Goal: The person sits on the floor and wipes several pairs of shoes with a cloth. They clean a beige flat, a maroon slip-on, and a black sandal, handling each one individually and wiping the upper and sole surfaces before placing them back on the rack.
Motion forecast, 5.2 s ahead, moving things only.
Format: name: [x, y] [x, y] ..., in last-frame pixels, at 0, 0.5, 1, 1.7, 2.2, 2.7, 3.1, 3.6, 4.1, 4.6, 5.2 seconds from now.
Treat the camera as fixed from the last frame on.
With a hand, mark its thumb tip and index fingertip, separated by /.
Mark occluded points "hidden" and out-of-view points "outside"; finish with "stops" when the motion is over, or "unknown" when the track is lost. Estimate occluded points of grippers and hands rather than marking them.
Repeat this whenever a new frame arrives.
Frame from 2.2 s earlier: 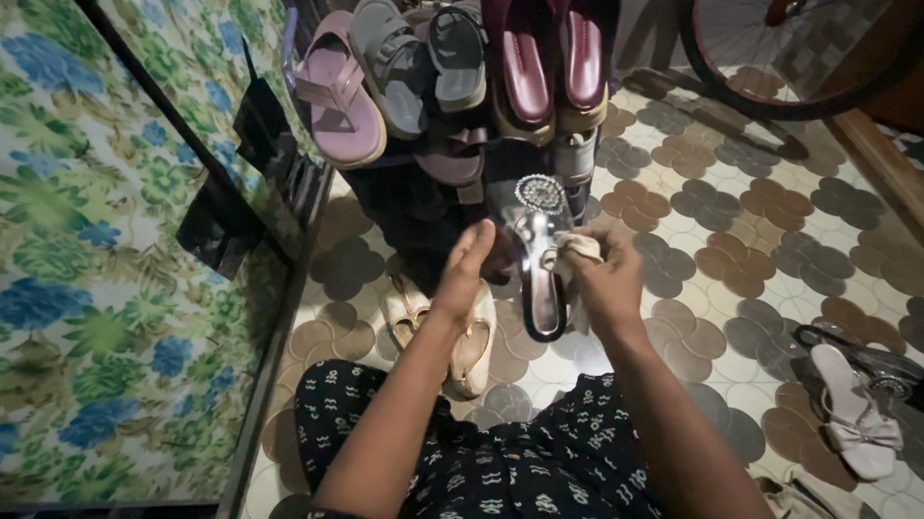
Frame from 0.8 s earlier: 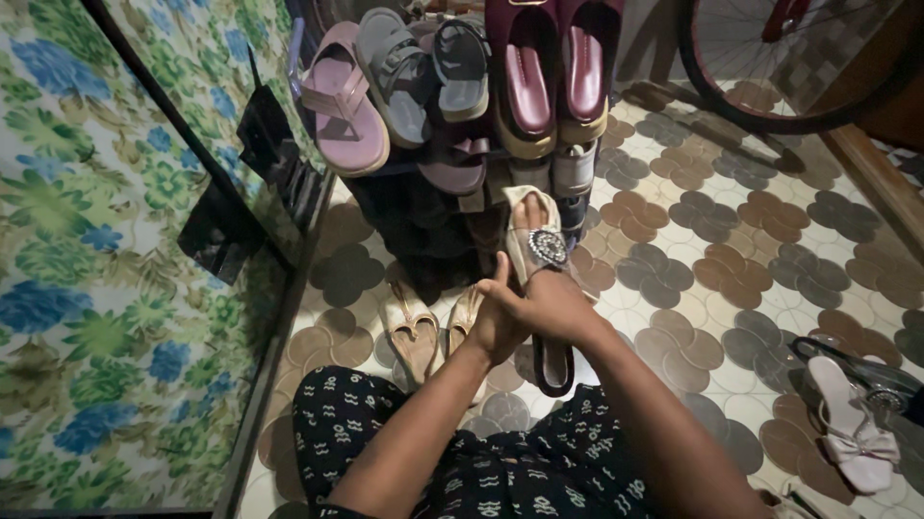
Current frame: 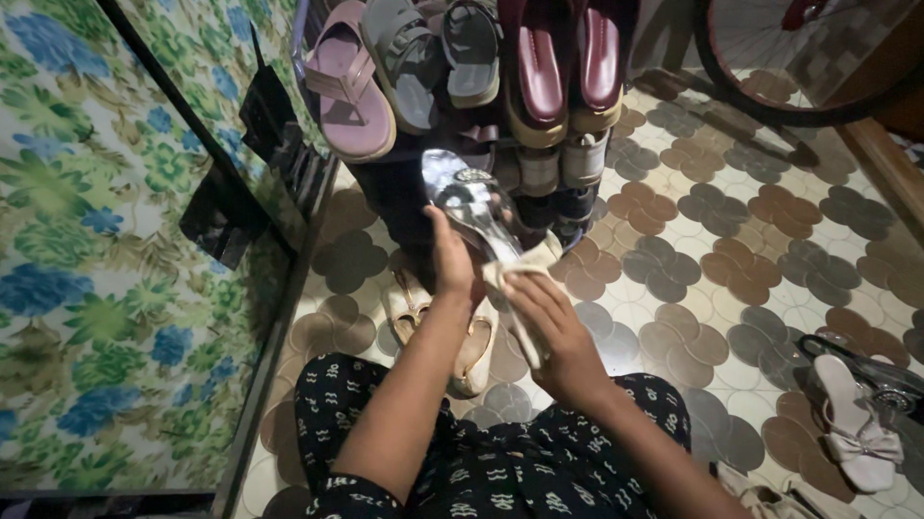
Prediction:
black sandal with clear jeweled strap: [484, 223] [516, 213] [528, 212] [544, 235] [554, 231] [548, 244] [547, 249] [518, 226] [518, 223] [490, 196] [483, 200]
cream wiping cloth: [523, 274] [580, 313] [572, 348] [550, 254] [517, 264] [571, 204] [643, 192] [515, 259] [522, 279] [526, 262] [522, 275]
left hand: [424, 206]/[484, 193] [456, 189]/[517, 169] [494, 217]/[527, 210] [505, 224]/[533, 219] [505, 260]/[516, 224] [542, 263]/[556, 231] [520, 250]/[538, 223] [483, 217]/[493, 176] [485, 214]/[484, 171] [468, 201]/[460, 151] [442, 196]/[479, 183]
right hand: [519, 337]/[510, 291] [550, 299]/[567, 254] [597, 274]/[561, 275] [563, 269]/[555, 223] [526, 280]/[523, 216] [590, 191]/[587, 167] [677, 167]/[680, 159] [533, 295]/[521, 264] [545, 276]/[536, 285] [513, 297]/[504, 278] [565, 285]/[557, 264]

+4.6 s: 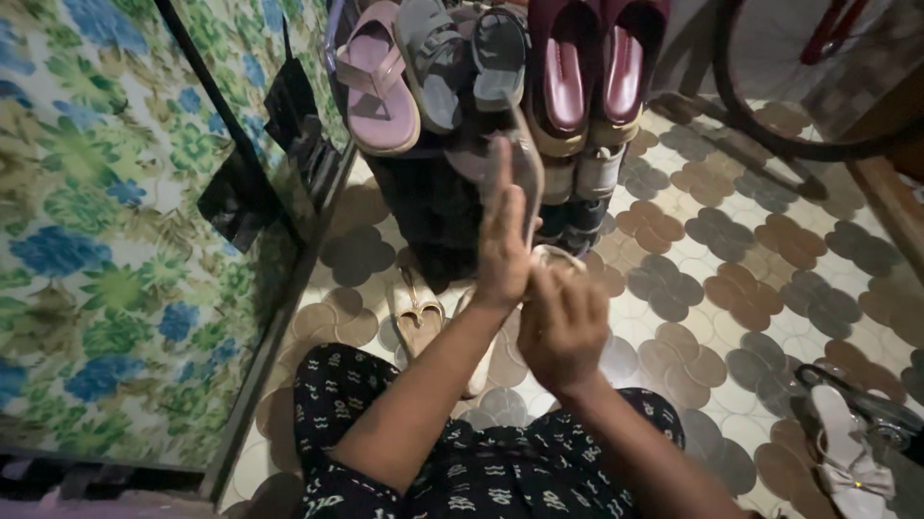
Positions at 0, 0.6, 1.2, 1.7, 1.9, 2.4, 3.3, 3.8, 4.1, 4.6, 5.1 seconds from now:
black sandal with clear jeweled strap: [525, 195] [515, 199] [514, 214] [504, 220] [516, 231] [506, 232] [498, 243] [519, 243] [527, 239] [506, 207] [546, 220]
cream wiping cloth: [554, 262] [549, 275] [506, 296] [527, 304] [541, 286] [592, 254] [538, 299] [587, 327] [588, 331] [592, 332] [585, 344]
left hand: [504, 197]/[499, 148] [476, 191]/[512, 182] [470, 197]/[517, 197] [464, 207]/[511, 210] [475, 212]/[524, 220] [472, 217]/[516, 220] [474, 231]/[505, 221] [477, 227]/[506, 224] [479, 228]/[511, 216] [505, 246]/[516, 226] [554, 285]/[565, 253]
right hand: [538, 296]/[533, 276] [591, 289]/[586, 267] [516, 317]/[517, 287] [550, 307]/[539, 302] [564, 280]/[551, 262] [596, 267]/[588, 241] [548, 313]/[547, 293] [613, 280]/[590, 292] [618, 282]/[591, 297] [628, 283]/[602, 253] [600, 288]/[587, 258]

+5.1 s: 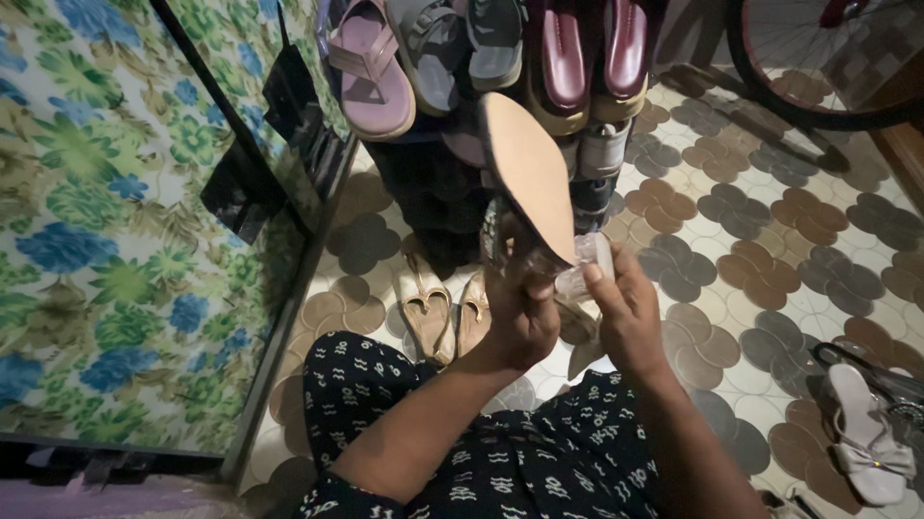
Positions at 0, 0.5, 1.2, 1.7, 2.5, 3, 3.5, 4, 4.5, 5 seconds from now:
black sandal with clear jeweled strap: [537, 205] [551, 203] [549, 194] [549, 286] [504, 274] [504, 274] [500, 264] [534, 237] [544, 224] [548, 223]
left hand: [545, 269]/[556, 237] [549, 263]/[579, 250] [530, 250]/[529, 210] [548, 262]/[577, 226] [540, 281]/[584, 229] [548, 289]/[594, 239] [538, 281]/[576, 241] [545, 258]/[571, 225] [567, 276]/[587, 230] [569, 283]/[593, 230]
right hand: [594, 271]/[582, 242] [587, 276]/[577, 246] [577, 273]/[578, 242] [602, 268]/[665, 241] [575, 264]/[644, 226] [582, 276]/[652, 232] [565, 309]/[618, 227] [541, 317]/[607, 275] [571, 310]/[581, 305] [572, 309]/[586, 311]

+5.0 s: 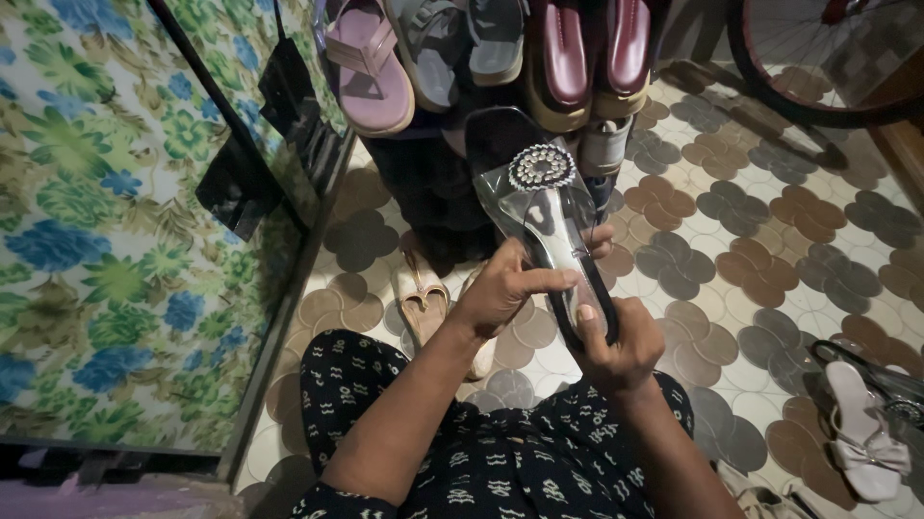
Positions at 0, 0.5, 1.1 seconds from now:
black sandal with clear jeweled strap: [549, 221] [503, 211] [534, 233]
left hand: [571, 283]/[595, 228] [526, 254]/[539, 224] [552, 287]/[563, 242]
right hand: [573, 308]/[588, 311] [607, 281]/[603, 255] [570, 262]/[559, 226]

